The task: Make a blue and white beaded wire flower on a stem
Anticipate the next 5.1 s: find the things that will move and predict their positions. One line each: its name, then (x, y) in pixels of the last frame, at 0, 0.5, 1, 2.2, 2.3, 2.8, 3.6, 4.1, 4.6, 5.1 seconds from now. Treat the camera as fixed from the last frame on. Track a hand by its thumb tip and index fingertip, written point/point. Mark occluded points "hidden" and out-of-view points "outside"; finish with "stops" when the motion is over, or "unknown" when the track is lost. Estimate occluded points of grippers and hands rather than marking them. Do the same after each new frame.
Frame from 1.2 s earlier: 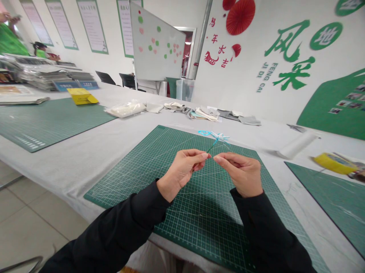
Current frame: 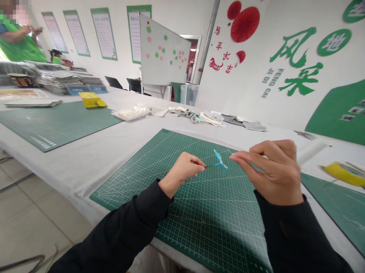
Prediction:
blue and white beaded wire flower on green stem: (220, 162) (235, 195) (247, 199) (256, 199) (256, 198) (252, 188) (218, 140) (204, 131) (208, 140) (219, 162)
left hand: (203, 168)/(206, 169) (214, 191)/(217, 194) (223, 198)/(224, 200) (231, 205)/(231, 205) (231, 205)/(231, 204) (230, 196)/(226, 196) (210, 155)/(208, 159) (203, 148)/(202, 149) (201, 154)/(201, 154) (202, 167)/(207, 170)
right hand: (235, 157)/(234, 158) (232, 156)/(232, 157) (223, 155)/(221, 156) (213, 155)/(212, 157) (213, 155)/(211, 157) (222, 153)/(222, 154) (242, 154)/(243, 157) (239, 160)/(240, 162) (229, 169)/(229, 170) (227, 171)/(228, 175)

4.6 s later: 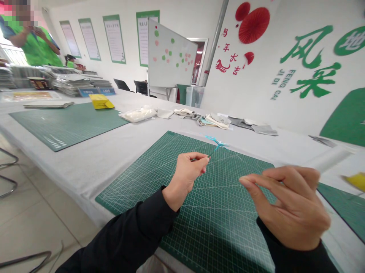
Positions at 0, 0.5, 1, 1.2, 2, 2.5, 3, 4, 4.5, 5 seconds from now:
blue and white beaded wire flower on green stem: (218, 145) (230, 169) (241, 209) (253, 227) (269, 227) (268, 210) (247, 165) (214, 137) (218, 142) (228, 161)
left hand: (210, 159)/(211, 160) (211, 174)/(216, 177) (216, 200)/(221, 204) (222, 211)/(227, 216) (236, 222)/(237, 222) (240, 212)/(235, 210) (230, 177)/(226, 180) (211, 154)/(209, 155) (212, 157)/(210, 160) (211, 171)/(213, 172)
right hand: (243, 178)/(244, 180) (242, 181)/(243, 186) (251, 180)/(249, 180) (248, 174)/(247, 174) (230, 167)/(228, 169) (234, 165)/(232, 165) (241, 164)/(240, 169) (248, 170)/(249, 170) (249, 177)/(247, 177) (247, 178)/(248, 179)

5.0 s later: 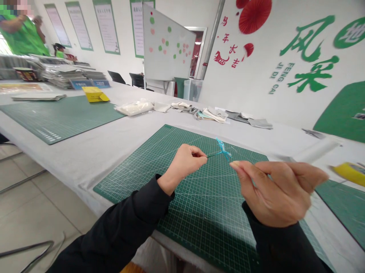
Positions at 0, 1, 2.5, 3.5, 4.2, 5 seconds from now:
blue and white beaded wire flower on green stem: (222, 151) (250, 207) (236, 154) (213, 130) (216, 136) (241, 209)
left hand: (206, 160)/(208, 162) (223, 201)/(222, 202) (221, 166)/(215, 168) (207, 147)/(205, 148) (207, 151)/(207, 152) (214, 195)/(218, 200)
right hand: (238, 165)/(240, 165) (231, 159)/(230, 161) (237, 155)/(236, 158) (241, 160)/(242, 160) (236, 165)/(239, 166) (233, 167)/(233, 167)

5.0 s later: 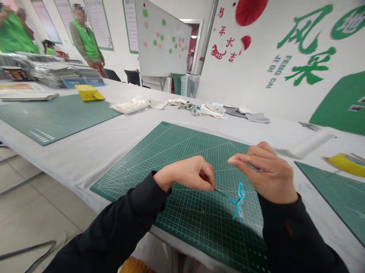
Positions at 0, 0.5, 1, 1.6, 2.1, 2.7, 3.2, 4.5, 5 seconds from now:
blue and white beaded wire flower on green stem: (238, 202) (254, 197) (248, 181) (216, 129) (211, 128) (212, 133) (214, 136) (243, 178) (222, 137)
left hand: (211, 189)/(215, 194) (226, 197)/(227, 198) (222, 185)/(223, 186) (208, 147)/(206, 149) (203, 144)/(203, 145) (203, 146)/(203, 148) (203, 149)/(205, 151) (217, 181)/(218, 181) (211, 154)/(208, 156)
right hand: (229, 161)/(230, 162) (222, 156)/(221, 158) (227, 153)/(223, 157) (235, 150)/(234, 153) (233, 151)/(232, 154) (226, 159)/(227, 160) (223, 161)/(225, 163) (221, 158)/(220, 162) (229, 151)/(229, 156)

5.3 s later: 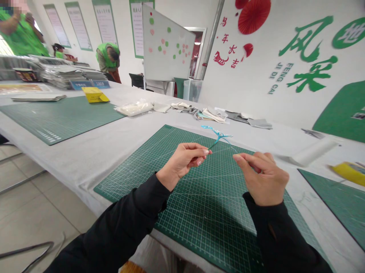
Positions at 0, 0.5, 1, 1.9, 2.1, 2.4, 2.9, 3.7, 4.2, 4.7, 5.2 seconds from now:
blue and white beaded wire flower on green stem: (219, 137) (212, 132) (214, 133) (225, 166) (227, 188) (241, 208) (247, 201) (230, 149) (219, 137) (220, 140) (222, 145)
left hand: (210, 152)/(209, 154) (206, 148)/(208, 149) (207, 149)/(207, 150) (204, 168)/(209, 173) (205, 180)/(210, 185) (215, 196)/(217, 199) (219, 195)/(221, 196) (215, 163)/(214, 163) (211, 152)/(211, 152) (211, 153)/(212, 154) (211, 155)/(210, 157)
right hand: (236, 155)/(235, 159) (227, 163)/(227, 166) (229, 162)/(230, 165) (225, 164)/(227, 168) (224, 167)/(226, 171) (226, 169)/(227, 174) (223, 166)/(221, 169) (233, 160)/(232, 164) (232, 161)/(230, 163) (229, 164)/(227, 165) (223, 168)/(223, 169)

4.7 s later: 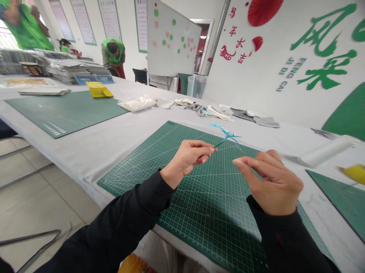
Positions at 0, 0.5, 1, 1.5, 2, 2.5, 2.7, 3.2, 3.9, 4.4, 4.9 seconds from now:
blue and white beaded wire flower on green stem: (227, 136) (229, 142) (229, 180) (252, 209) (246, 173) (246, 149) (240, 141) (233, 136) (233, 145) (231, 184) (260, 203)
left hand: (217, 150)/(217, 151) (216, 153)/(215, 155) (207, 171)/(211, 179) (221, 197)/(224, 199) (225, 180)/(224, 179) (230, 165)/(227, 167) (228, 158)/(224, 161) (224, 154)/(223, 154) (218, 157)/(219, 160) (210, 178)/(214, 184) (229, 201)/(231, 201)
right hand: (235, 162)/(234, 163) (229, 166)/(230, 167) (225, 169)/(226, 173) (225, 170)/(223, 175) (236, 159)/(232, 161) (245, 157)/(242, 160) (247, 156)/(245, 156) (244, 161)/(243, 162) (234, 166)/(233, 168) (224, 172)/(226, 177) (231, 173)/(232, 182)

